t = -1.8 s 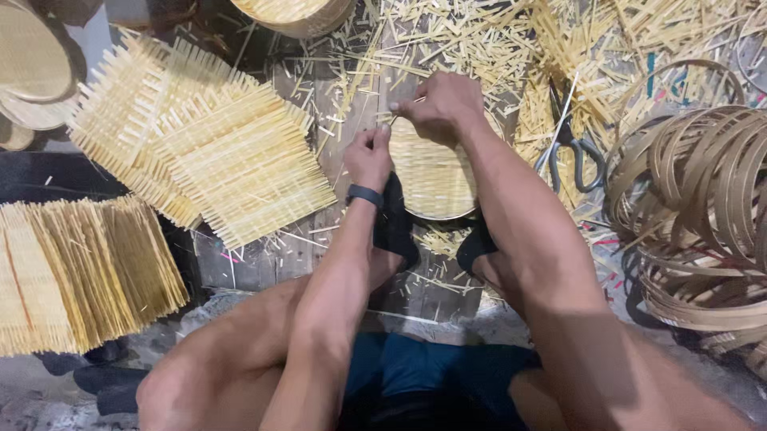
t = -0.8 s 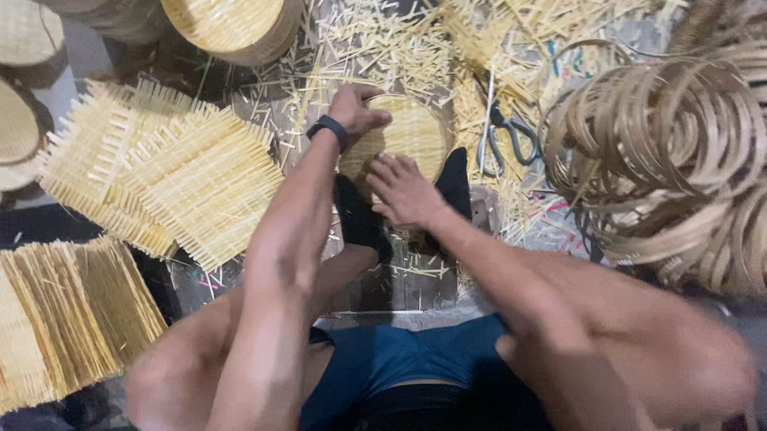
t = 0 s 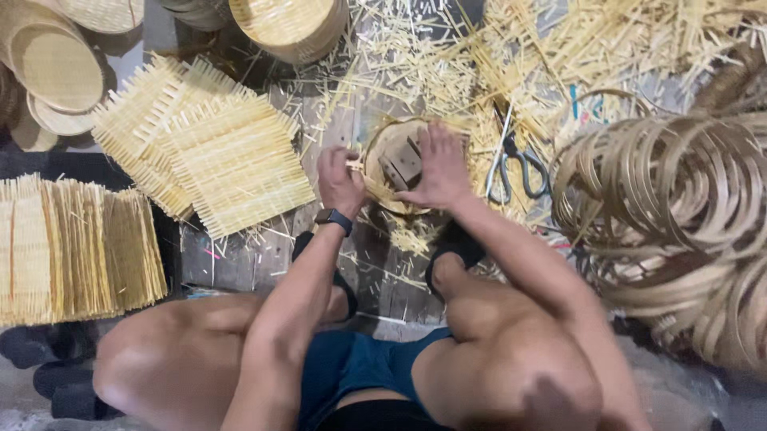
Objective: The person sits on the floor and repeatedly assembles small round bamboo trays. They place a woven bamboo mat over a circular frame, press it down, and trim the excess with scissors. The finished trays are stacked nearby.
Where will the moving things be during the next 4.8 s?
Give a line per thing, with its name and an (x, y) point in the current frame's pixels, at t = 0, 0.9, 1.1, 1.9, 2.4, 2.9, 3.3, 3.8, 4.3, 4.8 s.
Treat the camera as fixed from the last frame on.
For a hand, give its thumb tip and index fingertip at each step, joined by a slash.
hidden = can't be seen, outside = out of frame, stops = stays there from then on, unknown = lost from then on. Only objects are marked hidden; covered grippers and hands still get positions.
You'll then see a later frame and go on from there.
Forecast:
round woven bamboo tray: (407, 168) (427, 131) (431, 132) (418, 123) (417, 117) (424, 121) (430, 122) (436, 115) (439, 124) (457, 108)
round wooden mold with handle: (405, 163) (425, 140) (428, 141) (419, 132) (419, 127) (427, 133) (430, 136) (431, 131) (438, 138) (439, 134)
large metal scissors: (511, 148) (511, 148) (511, 148) (499, 178) (470, 156) (478, 148) (482, 144) (484, 138) (486, 137) (529, 145)
left hand: (352, 173)/(355, 158) (419, 164)/(399, 130) (432, 175)/(411, 129) (436, 163)/(390, 120) (432, 160)/(389, 115) (431, 170)/(409, 113) (423, 178)/(420, 115) (441, 155)/(397, 108) (442, 166)/(416, 115) (488, 132)/(475, 90)
right hand: (396, 191)/(427, 129) (469, 151)/(482, 129) (512, 180)/(542, 157) (491, 198)/(491, 203) (458, 181)/(463, 187) (478, 171)/(503, 164) (492, 168)/(504, 164) (496, 152)/(509, 149) (502, 152)/(513, 152) (533, 177)/(500, 187)

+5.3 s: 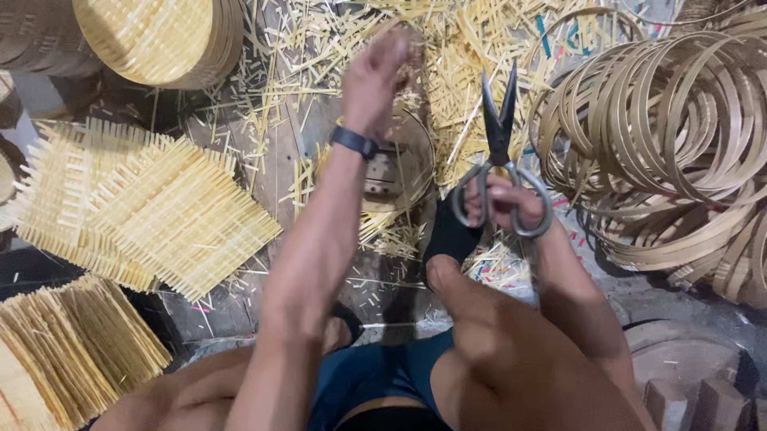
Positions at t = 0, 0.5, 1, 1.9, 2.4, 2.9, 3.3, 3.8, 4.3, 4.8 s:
round woven bamboo tray: (389, 162) (380, 158) (373, 160) (375, 164) (372, 167) (371, 169) (374, 167) (379, 172) (376, 165) (373, 171)
large metal scissors: (500, 158) (439, 120) (455, 121) (471, 131) (461, 128) (464, 145) (460, 130) (444, 130) (439, 125) (456, 124)
left hand: (406, 45)/(395, 36) (405, 183)/(363, 145) (393, 195)/(369, 141) (375, 198)/(381, 143) (414, 197)/(366, 146) (417, 180)/(348, 149) (412, 192)/(358, 141) (396, 208)/(375, 135) (413, 181)/(360, 137) (403, 204)/(383, 136)
right hand: (497, 191)/(470, 193) (453, 137)/(471, 111) (460, 143)/(491, 118) (480, 130)/(494, 130) (476, 156)/(493, 122) (470, 166)/(495, 144) (467, 148)/(491, 147) (453, 140)/(483, 123) (465, 132)/(477, 116) (472, 124)/(488, 119)

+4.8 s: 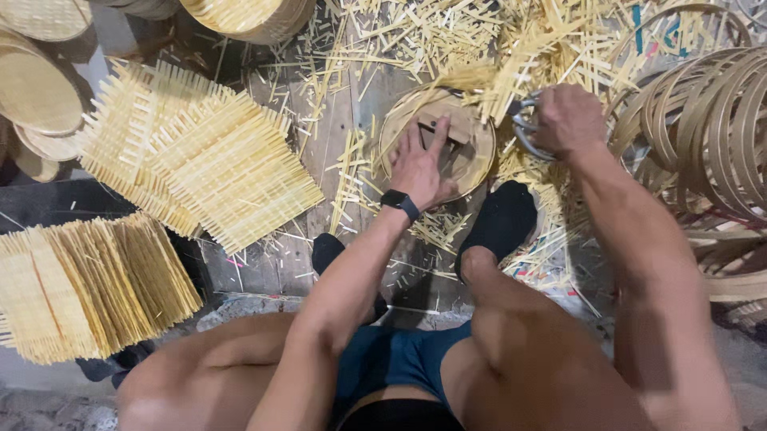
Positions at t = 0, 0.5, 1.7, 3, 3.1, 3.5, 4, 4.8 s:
round woven bamboo tray: (437, 146) (442, 153) (435, 160) (442, 160) (439, 149) (439, 135) (433, 116) (406, 65)
round wooden mold with handle: (440, 146) (444, 154) (436, 161) (441, 159) (440, 145) (438, 134) (453, 128) (524, 138)
large metal scissors: (520, 114) (537, 137) (564, 75) stops
left hand: (452, 188)/(446, 113) (432, 199)/(467, 134) (437, 110)/(429, 102) (392, 145)/(387, 144) (386, 150)/(395, 149) (417, 181)/(422, 182) (413, 148)/(405, 119) (362, 110)/(370, 115)
right hand: (538, 116)/(556, 112) (541, 128)/(564, 123) (485, 153)/(490, 150) (493, 155)/(497, 159) (494, 162)/(492, 168) (477, 170)/(473, 176) (440, 151)/(485, 114) (555, 156)/(540, 128)

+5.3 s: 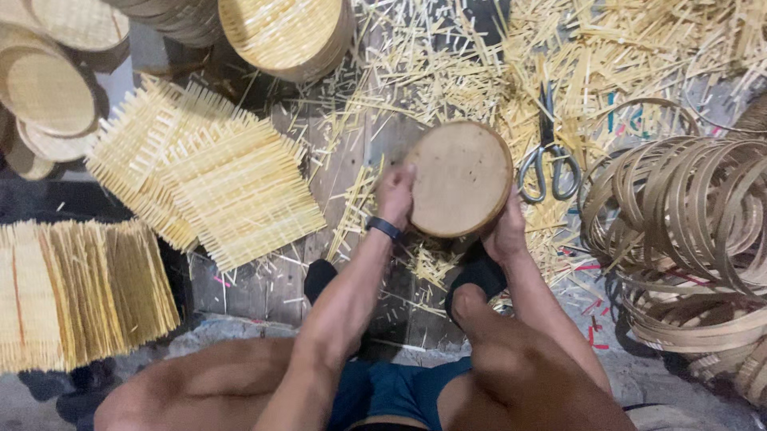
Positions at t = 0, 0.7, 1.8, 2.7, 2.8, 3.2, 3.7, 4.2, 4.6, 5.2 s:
round woven bamboo tray: (279, 18) (274, 6) outside hidden hidden hidden hidden hidden hidden hidden
round wooden mold with handle: (457, 180) (430, 164) (430, 164) (430, 164) (430, 164) (430, 164) (430, 164) hidden hidden hidden
stack of round bamboo trays: (288, 34) (264, 11) outside hidden hidden hidden hidden hidden hidden hidden
square woven bamboo mat: (242, 195) (242, 195) (242, 195) (242, 195) (242, 195) (242, 195) (245, 152) (422, 152) stops
left hand: (415, 168)/(414, 169) (251, 60)/(270, 64) outside outside (394, 30)/(391, 16) (297, 226)/(264, 163) (262, 205)/(264, 174) (412, 210)/(400, 172) (363, 167)/(353, 160) (357, 155)/(335, 142)
right hand: (512, 188)/(485, 174) (485, 233)/(477, 230) (510, 249)/(502, 249) (507, 253)/(504, 252) (503, 251)/(500, 246) (464, 198)/(459, 208) (472, 209)/(463, 212) (472, 173)/(479, 169) (470, 176)/(477, 170) (751, 229)/outside

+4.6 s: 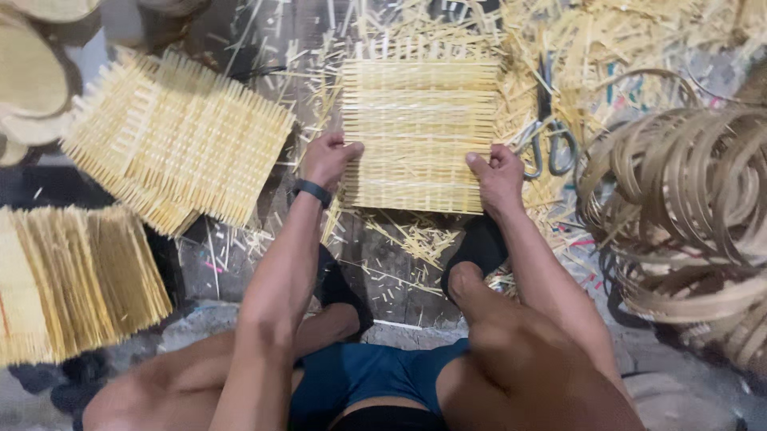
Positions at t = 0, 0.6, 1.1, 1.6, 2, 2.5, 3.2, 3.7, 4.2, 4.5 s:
thin bamboo hoop: hidden outside outside outside outside (451, 177) (428, 194) (409, 142) stops
left hand: (359, 147)/(348, 141) (352, 135)/(329, 122) (343, 139)/(322, 126) (415, 134)/(406, 114) (432, 147)/(432, 130) (359, 119)/(379, 132) (362, 132)/(354, 157) (350, 128)/(348, 128) (356, 140)/(349, 136) (358, 140)/(350, 137)
right hand: (468, 156)/(475, 150) (750, 205)/outside (752, 219)/(763, 219) outside outside (541, 205)/(556, 158) (496, 125)/(508, 157) (468, 133)/(473, 121) (470, 135)/(474, 127) (470, 134)/(476, 127)

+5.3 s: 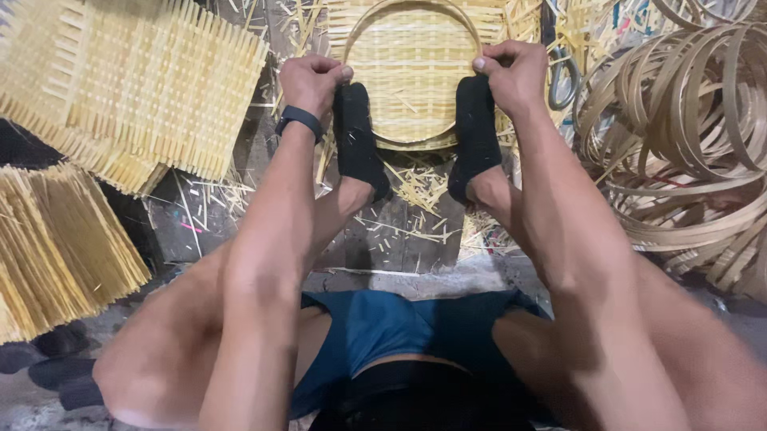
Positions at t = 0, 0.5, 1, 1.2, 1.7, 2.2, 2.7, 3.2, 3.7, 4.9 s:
round wooden mold with handle: hidden hidden hidden hidden hidden hidden hidden (407, 106) (405, 78) (424, 85)
large metal scissors: (555, 54) (555, 54) (555, 54) (555, 54) (555, 54) (555, 54) (555, 54) (555, 54) (555, 54) (539, 91)
square woven bamboo mat: (413, 72) (434, 64) (414, 81) (417, 83) (415, 95) (407, 94) (465, 50) (401, 83) (411, 59) (409, 88)
thin bamboo hoop: (411, 72) (421, 67) (416, 66) (420, 69) (418, 73) (408, 83) (460, 56) (408, 108) (413, 74) (422, 85)
left hand: (347, 73)/(338, 68) outside outside outside/(401, 6) outside (356, 51)/(353, 63) (441, 17)/outside (391, 178)/(405, 160) (293, 122)/(294, 104) (447, 122)/(409, 43)
right hand: (478, 60)/(483, 52) (382, 148)/(385, 97) (428, 19)/outside outside/(436, 2) outside (358, 7)/(396, 19) (585, 40)/(609, 19) (440, 142)/(464, 66) (390, 123)/(408, 65) (524, 128)/(529, 122)

